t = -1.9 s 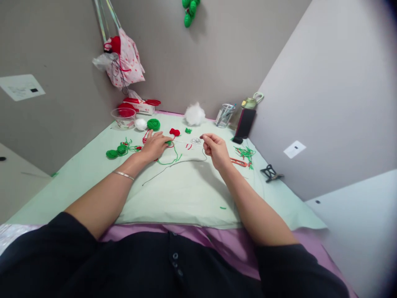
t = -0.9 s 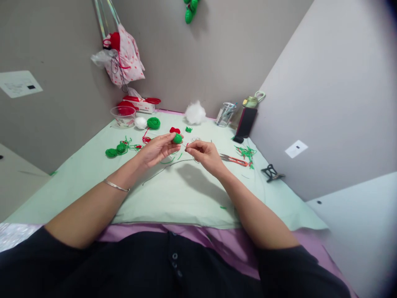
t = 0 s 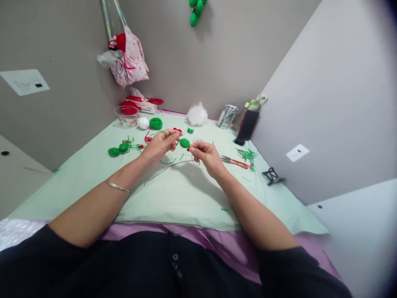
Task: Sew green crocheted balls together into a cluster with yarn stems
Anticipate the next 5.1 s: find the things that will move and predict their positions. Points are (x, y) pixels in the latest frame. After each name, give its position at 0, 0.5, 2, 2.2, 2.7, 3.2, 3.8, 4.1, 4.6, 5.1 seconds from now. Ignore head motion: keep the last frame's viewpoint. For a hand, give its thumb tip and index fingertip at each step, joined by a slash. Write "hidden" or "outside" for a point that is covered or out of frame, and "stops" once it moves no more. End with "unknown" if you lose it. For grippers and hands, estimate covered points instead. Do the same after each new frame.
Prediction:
green crocheted ball: (184, 143) (183, 145) (189, 149) (188, 150) (190, 156) (188, 153) (186, 150) (189, 149) (186, 146) (180, 137)
needle with dark thread: (188, 148) (189, 149) (194, 146) (191, 144) (219, 132) (200, 140) (218, 134) (217, 133) (211, 143) (194, 147)
left hand: (181, 133)/(181, 136) (188, 150)/(184, 143) (192, 153)/(193, 149) (191, 152)/(194, 152) (193, 156)/(196, 151) (191, 149)/(194, 149) (189, 144)/(192, 147) (189, 151)/(194, 146) (189, 151)/(188, 142) (184, 142)/(181, 135)
right hand: (188, 150)/(189, 151) (189, 152)/(189, 150) (193, 155)/(187, 143) (192, 147)/(191, 145) (228, 128)/(230, 130) (206, 137)/(204, 137) (219, 133)/(219, 137) (219, 130)/(220, 136) (216, 138)/(211, 147) (200, 148)/(192, 149)

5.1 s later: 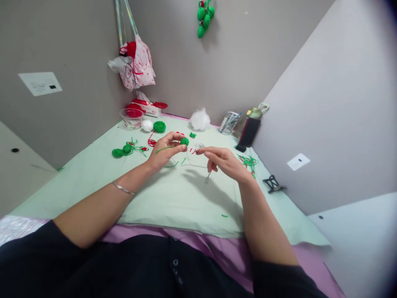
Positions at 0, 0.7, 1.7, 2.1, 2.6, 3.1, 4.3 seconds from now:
green crocheted ball: (184, 142) (187, 144) (190, 146) (190, 148) (188, 150) (189, 154) (192, 156)
needle with dark thread: (197, 151) (194, 152) (192, 153) (192, 153) (193, 148) (215, 137) (202, 150)
left hand: (188, 146)/(185, 140) (190, 149)/(190, 139) (193, 151)/(187, 145) (194, 153)/(188, 147) (193, 154)/(188, 147) (194, 159)/(190, 151) (194, 161)/(195, 154)
right hand: (204, 153)/(195, 154) (194, 153)/(198, 155) (191, 154)/(193, 155) (190, 153)/(194, 156) (193, 153)/(197, 153) (217, 137)/(218, 139) (203, 150)/(203, 153)

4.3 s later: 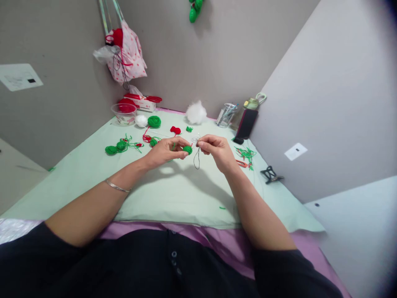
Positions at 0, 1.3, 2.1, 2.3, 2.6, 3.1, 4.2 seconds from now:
green crocheted ball: (187, 150) (184, 143) (183, 142) (183, 143) (184, 144) (184, 147) (177, 153)
needle with dark thread: (197, 143) (192, 147) (191, 148) (189, 149) (189, 148) (188, 148) (286, 128)
left hand: (189, 155)/(190, 148) (184, 144)/(186, 138) (185, 146)/(184, 139) (185, 146)/(184, 140) (185, 146)/(183, 142) (188, 151)/(184, 145) (179, 158)/(183, 153)
right hand: (198, 144)/(198, 146) (194, 148)/(193, 150) (193, 150)/(192, 153) (191, 150)/(191, 152) (188, 150)/(189, 150) (187, 150)/(191, 149) (285, 121)/(288, 130)

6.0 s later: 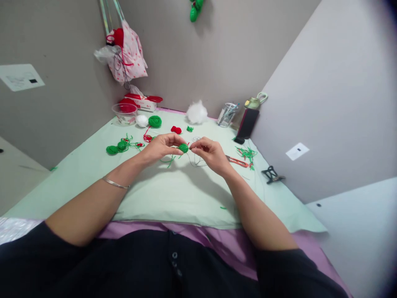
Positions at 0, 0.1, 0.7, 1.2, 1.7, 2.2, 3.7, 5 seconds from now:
green crocheted ball: (184, 148) (183, 148) (184, 149) (184, 150) (185, 153) (181, 150) (175, 135) (184, 142)
needle with dark thread: (189, 148) (189, 148) (189, 149) (190, 150) (187, 149) (187, 145) (347, 205) (187, 149)
left hand: (185, 153)/(185, 145) (185, 155)/(184, 145) (186, 156)/(183, 146) (187, 157)/(185, 148) (191, 157)/(187, 153) (184, 154)/(181, 151) (180, 141)/(175, 133) (186, 143)/(180, 140)
right hand: (192, 150)/(190, 150) (191, 150)/(190, 150) (191, 150)/(190, 151) (189, 150)/(191, 149) (189, 150)/(187, 153) (195, 142)/(194, 145) (326, 210)/(307, 200) (187, 151)/(188, 154)

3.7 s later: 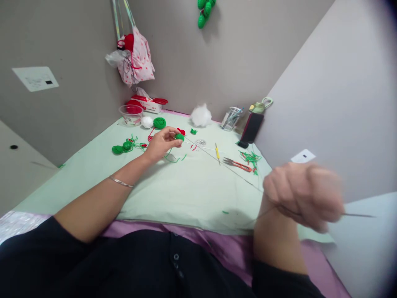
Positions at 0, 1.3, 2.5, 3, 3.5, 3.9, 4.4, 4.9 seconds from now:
green crocheted ball: (180, 137) (189, 144) (190, 148) (193, 155) (191, 157) (193, 158) (190, 151) (190, 146)
needle with dark thread: (357, 215) (191, 152) (195, 150) (217, 138) (232, 133) (245, 128) (196, 154) (195, 151)
left hand: (184, 143)/(180, 135) (190, 146)/(184, 143) (194, 152)/(187, 146) (197, 161)/(193, 153) (192, 161)/(193, 157) (194, 156)/(196, 155) (193, 150)/(192, 147) (192, 149)/(190, 143)
right hand: (334, 219)/(314, 208) (191, 154)/(192, 156) (194, 150)/(198, 151) (220, 136)/(221, 138) unknown

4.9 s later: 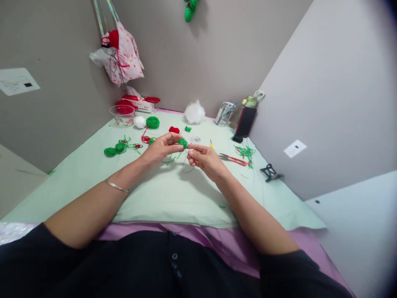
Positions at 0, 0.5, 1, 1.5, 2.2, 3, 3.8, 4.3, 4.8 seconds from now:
green crocheted ball: (183, 144) (183, 146) (182, 141) (182, 143) (183, 145) (182, 144) (185, 153) stops
needle with dark thread: (188, 148) (184, 153) (195, 145) (188, 151) (187, 152) (187, 151) (189, 150) (277, 120) (194, 148)
left hand: (185, 147)/(184, 140) (187, 151)/(185, 144) (181, 141)/(183, 137) (182, 145)/(184, 139) (185, 148)/(183, 143) (185, 148)/(181, 143) (190, 158)/(188, 151) (185, 156)/(186, 154) (184, 154)/(187, 147)
right hand: (187, 152)/(186, 148) (184, 154)/(185, 156) (196, 146)/(196, 149) (191, 152)/(187, 155) (187, 153)/(186, 154) (188, 153)/(185, 152) (191, 151)/(191, 152) (273, 118)/(268, 125) (197, 149)/(194, 150)

